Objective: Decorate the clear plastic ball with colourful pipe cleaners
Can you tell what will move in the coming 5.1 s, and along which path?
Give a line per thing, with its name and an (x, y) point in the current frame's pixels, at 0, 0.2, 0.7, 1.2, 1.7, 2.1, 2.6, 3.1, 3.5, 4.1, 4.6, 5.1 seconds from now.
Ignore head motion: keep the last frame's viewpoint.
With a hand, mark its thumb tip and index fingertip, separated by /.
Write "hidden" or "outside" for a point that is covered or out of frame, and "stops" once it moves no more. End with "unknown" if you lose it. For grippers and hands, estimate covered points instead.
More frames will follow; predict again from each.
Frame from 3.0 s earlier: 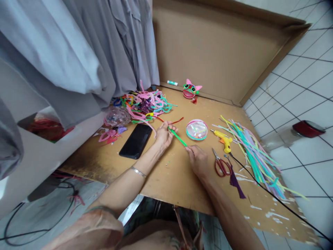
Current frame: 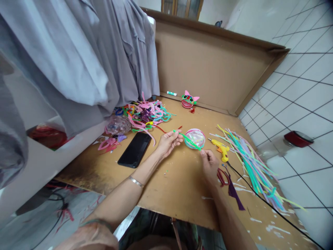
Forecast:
green pipe cleaner: (188, 140) (189, 142) (186, 143) (188, 143) (187, 143) (193, 142) (192, 144) (194, 151) (196, 151) stops
left hand: (180, 131)/(180, 133) (178, 129)/(179, 133) (176, 129)/(176, 134) (175, 129)/(177, 134) (175, 130)/(174, 138) (182, 134)/(179, 136) (178, 136)/(179, 136) (193, 153)/(196, 151) (192, 153)/(195, 151) (193, 155)/(196, 150) (193, 153)/(195, 151) (189, 147)/(190, 146)
right hand: (202, 151)/(202, 158) (202, 151)/(203, 160) (199, 154)/(202, 162) (200, 153)/(201, 161) (201, 153)/(202, 160) (208, 149)/(207, 156) (206, 151)/(204, 157) (200, 152)/(196, 156) (207, 151)/(202, 146) (200, 153)/(197, 154) (203, 153)/(201, 155) (210, 151)/(209, 154)

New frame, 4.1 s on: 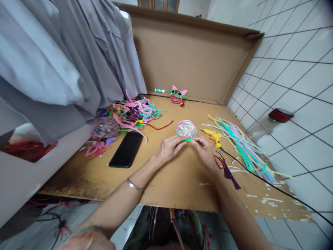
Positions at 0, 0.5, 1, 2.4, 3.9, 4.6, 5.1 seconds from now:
green pipe cleaner: (188, 140) (189, 140) (189, 139) (196, 143) (198, 140) stops
left hand: (185, 145)/(189, 140) (185, 143)/(187, 141) (181, 138)/(182, 137) (189, 149)/(188, 157) (191, 146)/(191, 153) (190, 148)/(191, 155) (190, 149)/(193, 153)
right hand: (192, 141)/(190, 143) (194, 141)/(193, 144) (201, 138)/(201, 141) (204, 135)/(206, 139) (197, 141)/(199, 138) (196, 142)/(198, 138) (196, 142)/(198, 141)

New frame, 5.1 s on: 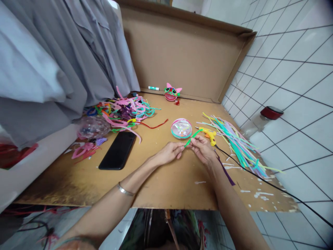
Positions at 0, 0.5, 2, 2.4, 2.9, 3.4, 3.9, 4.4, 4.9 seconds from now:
green pipe cleaner: (193, 137) (192, 137) (190, 140) (192, 142) (194, 141) (194, 140) (190, 135) (184, 131) (181, 132)
left hand: (186, 148)/(188, 152) (185, 146)/(186, 151) (185, 146)/(181, 154) (187, 148)/(185, 154) (185, 146)/(186, 151) (183, 145)/(184, 150) (176, 137)/(172, 138) (166, 129)/(165, 133) (163, 128)/(164, 131)
right hand: (192, 140)/(193, 139) (189, 140)/(192, 141) (195, 134)/(192, 136) (197, 133)/(196, 137) (206, 130)/(204, 135) (206, 130)/(206, 134) (205, 132)/(205, 133) (200, 134)/(200, 138) (198, 136)/(196, 139)

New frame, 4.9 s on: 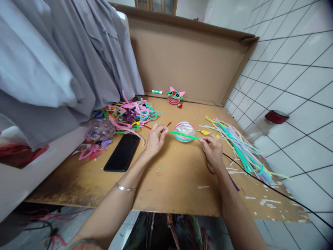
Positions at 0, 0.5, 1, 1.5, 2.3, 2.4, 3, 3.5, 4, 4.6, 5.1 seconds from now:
green pipe cleaner: (184, 135) (178, 146) (177, 148) (179, 140) (184, 123) (184, 123) (184, 131) stops
left hand: (166, 131)/(167, 134) (161, 142)/(163, 144) (161, 144)/(163, 147) (163, 136)/(163, 140) (170, 126)/(171, 129) (170, 127)/(171, 129) (171, 133)/(171, 136) (170, 133)/(171, 135) (171, 133)/(171, 135) (172, 134)/(173, 135) (173, 136)/(174, 137)
right hand: (201, 139)/(199, 142) (191, 148)/(190, 151) (190, 149)/(189, 153) (195, 144)/(193, 146) (198, 129)/(195, 129) (197, 129)/(195, 131) (196, 136)/(194, 137) stops

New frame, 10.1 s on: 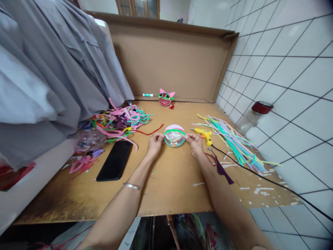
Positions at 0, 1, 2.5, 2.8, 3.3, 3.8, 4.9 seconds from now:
left hand: (165, 134)/(162, 138) (166, 134)/(162, 138) (167, 137)/(164, 137) (167, 138)/(165, 137) (168, 139)/(169, 135) (168, 135)/(169, 137) (170, 135)/(164, 138)

